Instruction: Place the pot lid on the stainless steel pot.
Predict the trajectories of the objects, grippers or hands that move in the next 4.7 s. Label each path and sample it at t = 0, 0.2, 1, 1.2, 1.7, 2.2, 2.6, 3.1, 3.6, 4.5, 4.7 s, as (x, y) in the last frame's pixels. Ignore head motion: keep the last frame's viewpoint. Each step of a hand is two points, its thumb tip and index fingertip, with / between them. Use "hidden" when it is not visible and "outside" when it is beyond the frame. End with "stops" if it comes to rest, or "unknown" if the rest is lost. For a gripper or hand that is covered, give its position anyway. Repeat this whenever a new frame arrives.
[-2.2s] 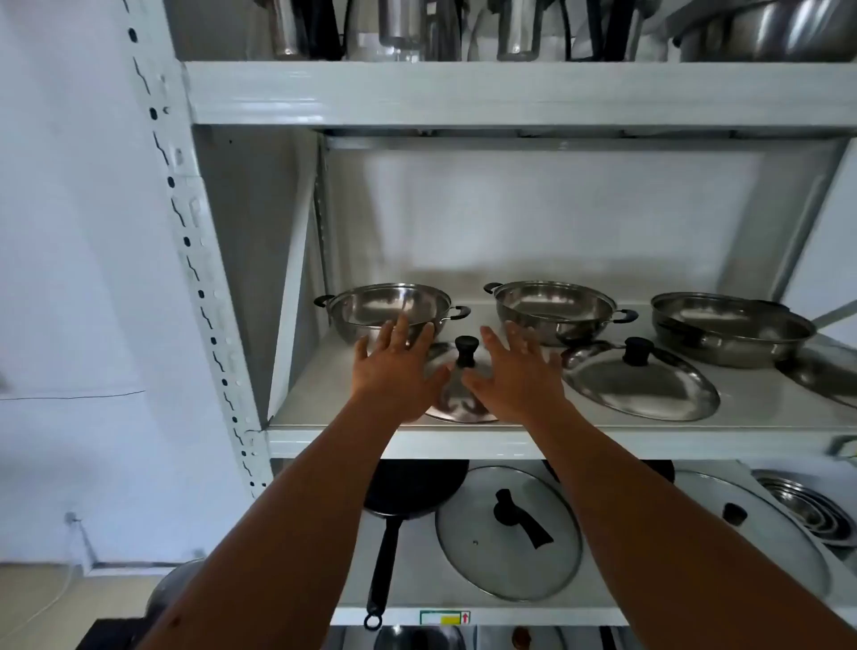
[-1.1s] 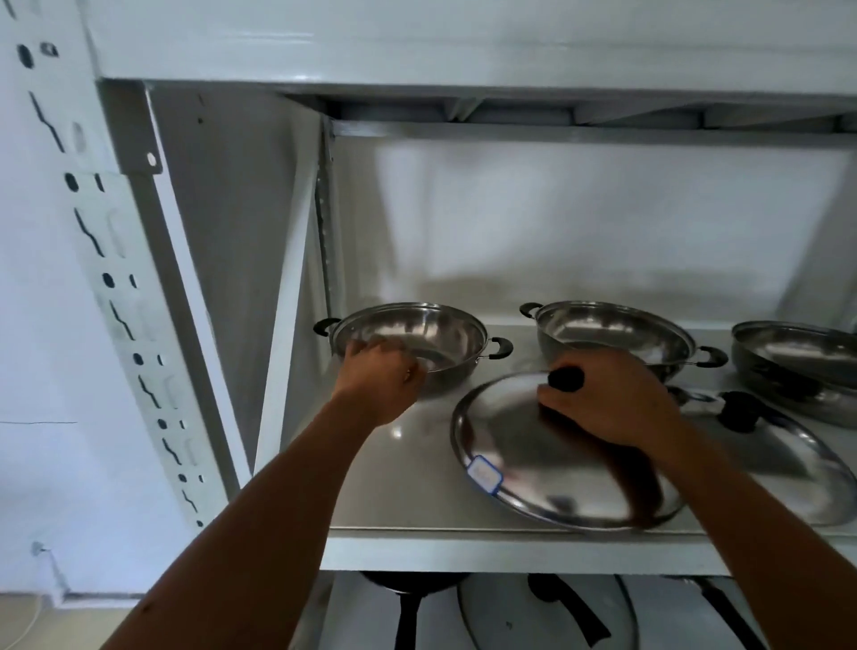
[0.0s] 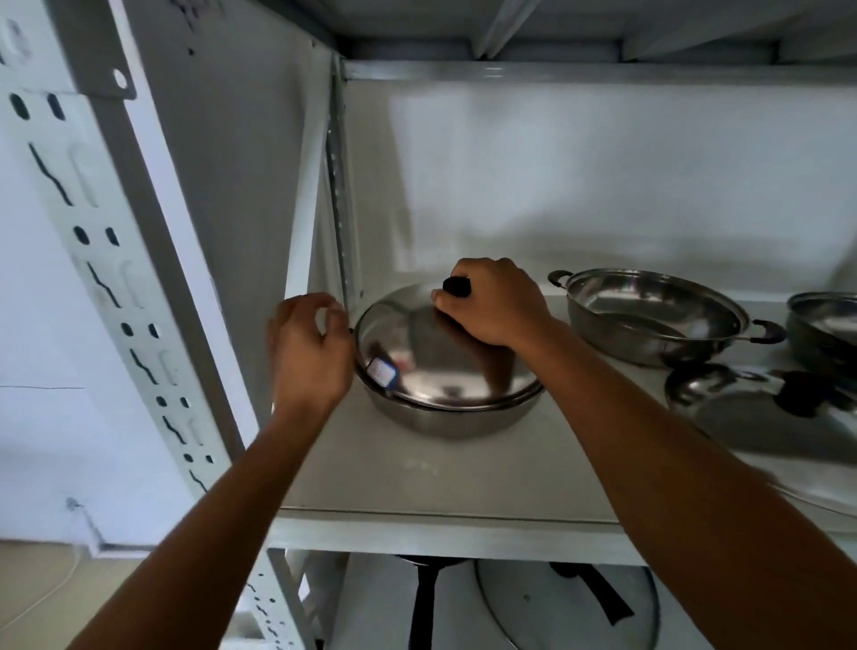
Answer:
stainless steel pot: (655, 316) (655, 316) (655, 316) (655, 316) (655, 316) (655, 316) (696, 315) (649, 303) (623, 309) (737, 395) (729, 396)
steel lid with black knob: (783, 432) (783, 432) (783, 432) (783, 432) (783, 432) (856, 445) outside outside outside (735, 360) (732, 361)
left hand: (331, 310)/(340, 307) (326, 311)/(342, 323) (423, 297)/(435, 305) (423, 296)/(435, 297) (474, 265)/(475, 249) (706, 322)/(703, 330) (641, 324)/(632, 339) (676, 327)/(665, 331) (643, 335)/(634, 337) (806, 425)/(822, 443) (800, 425)/(818, 447)
right hand: (437, 292)/(455, 292) (433, 300)/(449, 299) (436, 299)/(452, 307) (432, 303)/(457, 312) (482, 281)/(499, 253) (763, 367)/(763, 353) (810, 389)/(804, 377) outside (835, 282)/(813, 264) (742, 317)/(706, 297) (748, 317)/(710, 299)

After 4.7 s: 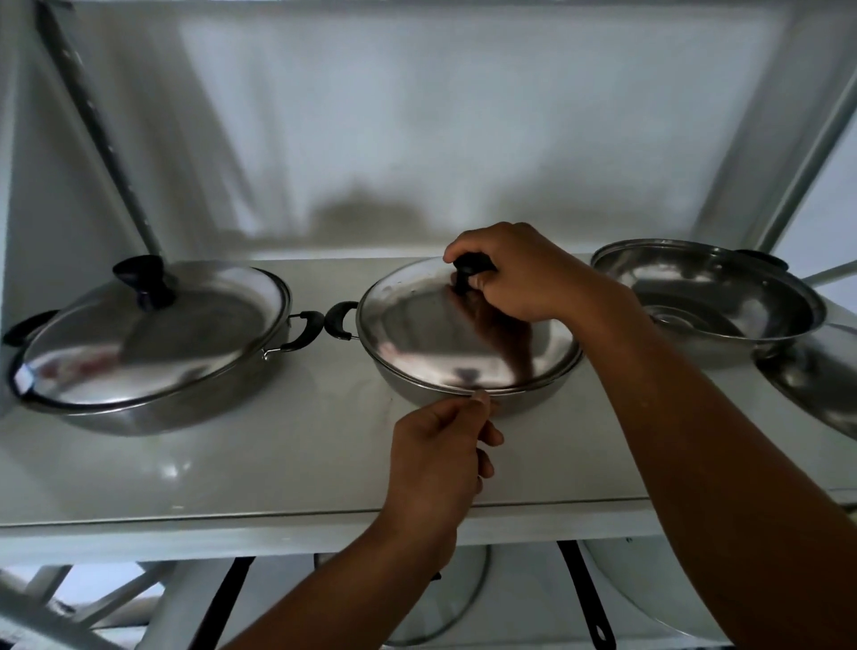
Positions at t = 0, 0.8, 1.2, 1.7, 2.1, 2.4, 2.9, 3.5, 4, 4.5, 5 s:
stainless steel pot: (466, 362) (443, 356) (430, 349) stops
steel lid with black knob: (466, 324) (444, 321) (442, 314) stops
stainless steel pot: (707, 300) (707, 300) (707, 300) (635, 301) (617, 304) (625, 317) (621, 340) (646, 359) (649, 353) (643, 355) (689, 322)
steel lid with black knob: (817, 375) (817, 375) (817, 375) (817, 375) outside outside outside (730, 324) (705, 321) (673, 322) (684, 286)
left hand: (478, 394)/(499, 416) (455, 383)/(478, 417) (523, 400)/(551, 418) (613, 282)/(622, 307) (603, 310)/(636, 327) (598, 312)/(631, 334) (595, 313)/(625, 340) (602, 313)/(630, 340) (605, 303)/(632, 332) (616, 305)/(630, 335) (687, 352)/(638, 297)
right hand: (478, 275)/(443, 257) (456, 278)/(429, 259) (464, 270)/(463, 222) outside outside outside outside (752, 274)/(726, 257) (760, 276)/(731, 258) (774, 279)/(742, 256) (676, 374)/(660, 313)

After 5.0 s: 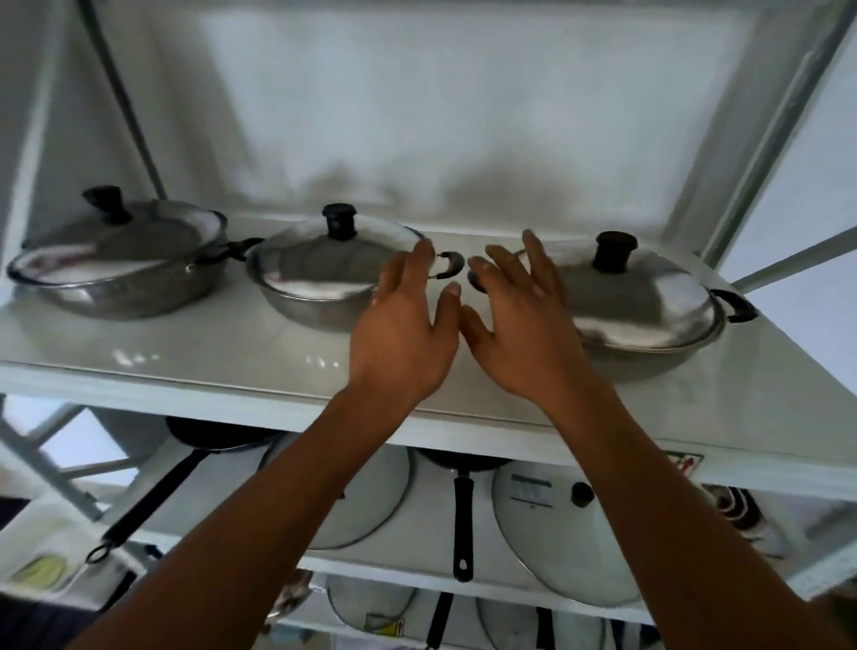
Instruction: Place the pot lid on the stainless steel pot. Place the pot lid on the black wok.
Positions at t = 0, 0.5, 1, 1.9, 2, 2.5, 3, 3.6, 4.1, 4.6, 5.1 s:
black wok: (221, 434) (221, 434) (221, 434) (221, 409) (219, 412) (223, 417) (227, 420) (224, 438) (234, 436) (240, 435) (243, 433)
glass lid with black handle: (351, 489) (351, 489) (351, 489) (351, 489) (314, 483) (305, 522) (282, 516) (229, 427) (227, 431) (236, 432) (242, 426)
left hand: (453, 284)/(432, 240) (15, 485)/(32, 433) (148, 499)/(156, 463) (163, 496)/(190, 462) (160, 500)/(186, 466) (158, 498)/(169, 463) (162, 501)/(157, 492) (166, 525)/(164, 507) stops
right hand: (465, 309)/(477, 263) (88, 475)/(116, 417) (194, 511)/(208, 472) (279, 483)/(297, 462) (298, 481)/(316, 464) (293, 509)/(307, 490) (246, 522)/(274, 493) (211, 416)/(221, 413) (205, 416)/(216, 408) (207, 419)/(219, 411) (209, 416)/(222, 401)

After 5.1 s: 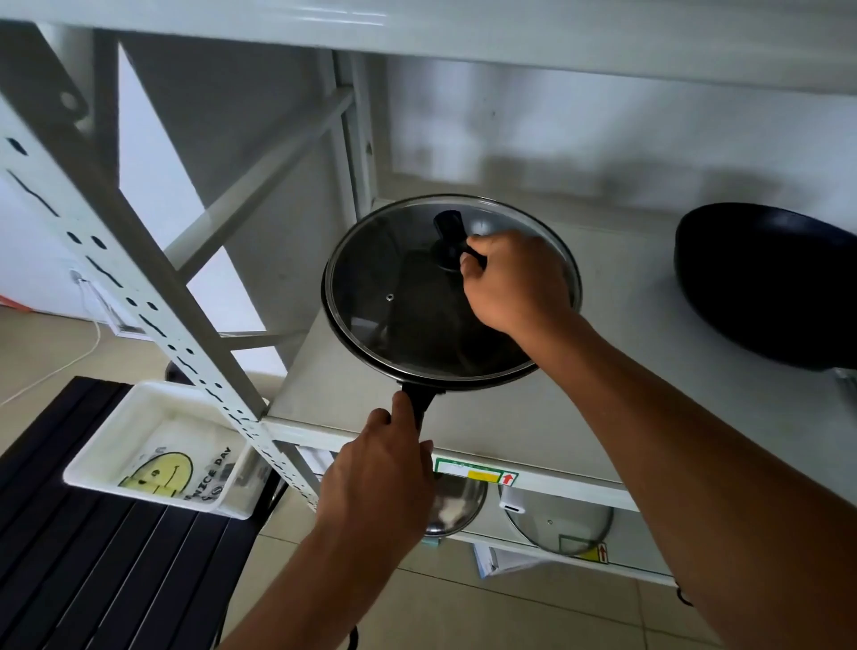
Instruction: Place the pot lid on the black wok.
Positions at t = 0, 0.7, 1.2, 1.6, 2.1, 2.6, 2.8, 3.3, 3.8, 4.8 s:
black wok: (446, 302) (449, 300) (447, 300) (426, 302) stops
black wok: (774, 284) (774, 284) (774, 284) (774, 284) (774, 284) (765, 284) (768, 295) (737, 344) (723, 343) (725, 347)
glass lid with dark knob: hidden hidden hidden outside outside outside outside outside outside (795, 358)
left hand: (433, 430)/(417, 392) (431, 429)/(416, 395) (424, 434)/(406, 406) (502, 401)/(470, 339) outside/(810, 372) outside outside outside (823, 531)/(824, 542) outside/(830, 452)
right hand: (465, 251)/(468, 231) (464, 250)/(470, 233) (461, 254)/(465, 238) (491, 296)/(549, 233) (810, 367)/(846, 326) outside outside outside outside outside

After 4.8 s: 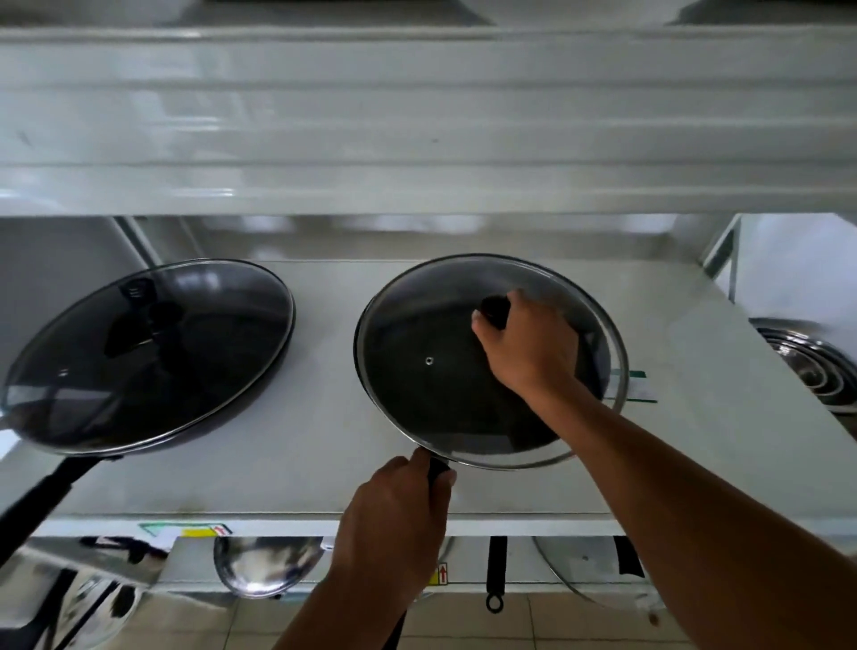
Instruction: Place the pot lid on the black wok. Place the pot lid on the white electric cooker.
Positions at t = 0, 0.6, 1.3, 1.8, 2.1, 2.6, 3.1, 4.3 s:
black wok: (479, 355) (480, 358) (482, 349) (497, 326) (509, 314) (509, 314) hidden hidden
glass lid with dark knob: (493, 360) (483, 349) (482, 345) (487, 325) (487, 325) hidden hidden hidden
small stainless steel pot: hidden hidden hidden hidden hidden (212, 503) (239, 466) (183, 571)
small steel lid with black knob: (268, 563) (268, 563) (268, 563) (268, 563) (268, 563) (268, 563) (264, 550) (211, 527)
left hand: (452, 457)/(448, 451) (447, 456)/(445, 452) (456, 447)/(452, 447) (490, 441)/(481, 422) (346, 609)/(358, 580) (242, 570)/(245, 557) (248, 489)/(245, 474) (232, 580)/(236, 572)
right hand: (477, 303)/(507, 301) (465, 295)/(494, 296) (468, 297)/(495, 285) (605, 426)/(609, 407) (495, 636)/(511, 615) (256, 563)/(272, 545) (246, 533)/(252, 505) (210, 488)/(222, 482)

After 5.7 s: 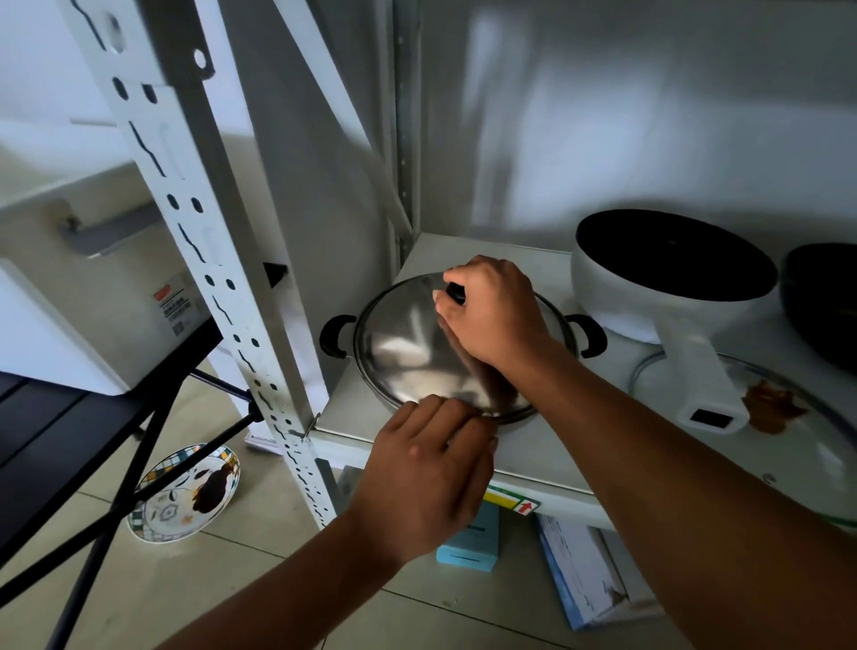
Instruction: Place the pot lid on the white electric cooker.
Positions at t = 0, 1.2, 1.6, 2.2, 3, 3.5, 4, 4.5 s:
small stainless steel pot: (462, 369) (412, 362) (412, 362) (412, 362) (412, 362) (412, 362) (412, 362) hidden
small steel lid with black knob: (462, 346) (412, 341) (412, 341) (412, 341) (412, 341) (412, 341) (412, 341) hidden
white electric cooker: (669, 275) (665, 275) (687, 301) (743, 363) (732, 361) (721, 362) stops
glass lid with crown knob: (766, 429) (821, 470) outside (754, 332) (732, 331) (734, 328) (709, 327) (709, 327)
black wok with loop-ended handle: (823, 306) (823, 306) (823, 306) (823, 306) (823, 306) (823, 306) (823, 306) outside
left hand: (484, 435)/(482, 433) (717, 352)/(684, 360) (735, 408)/(720, 430) outside/(826, 514) outside/(828, 501) outside/(826, 420) outside outside
right hand: (439, 287)/(452, 284) (833, 412)/(846, 421) outside (758, 276)/(775, 269) (745, 278)/(756, 272) (758, 280)/(784, 264) outside outside

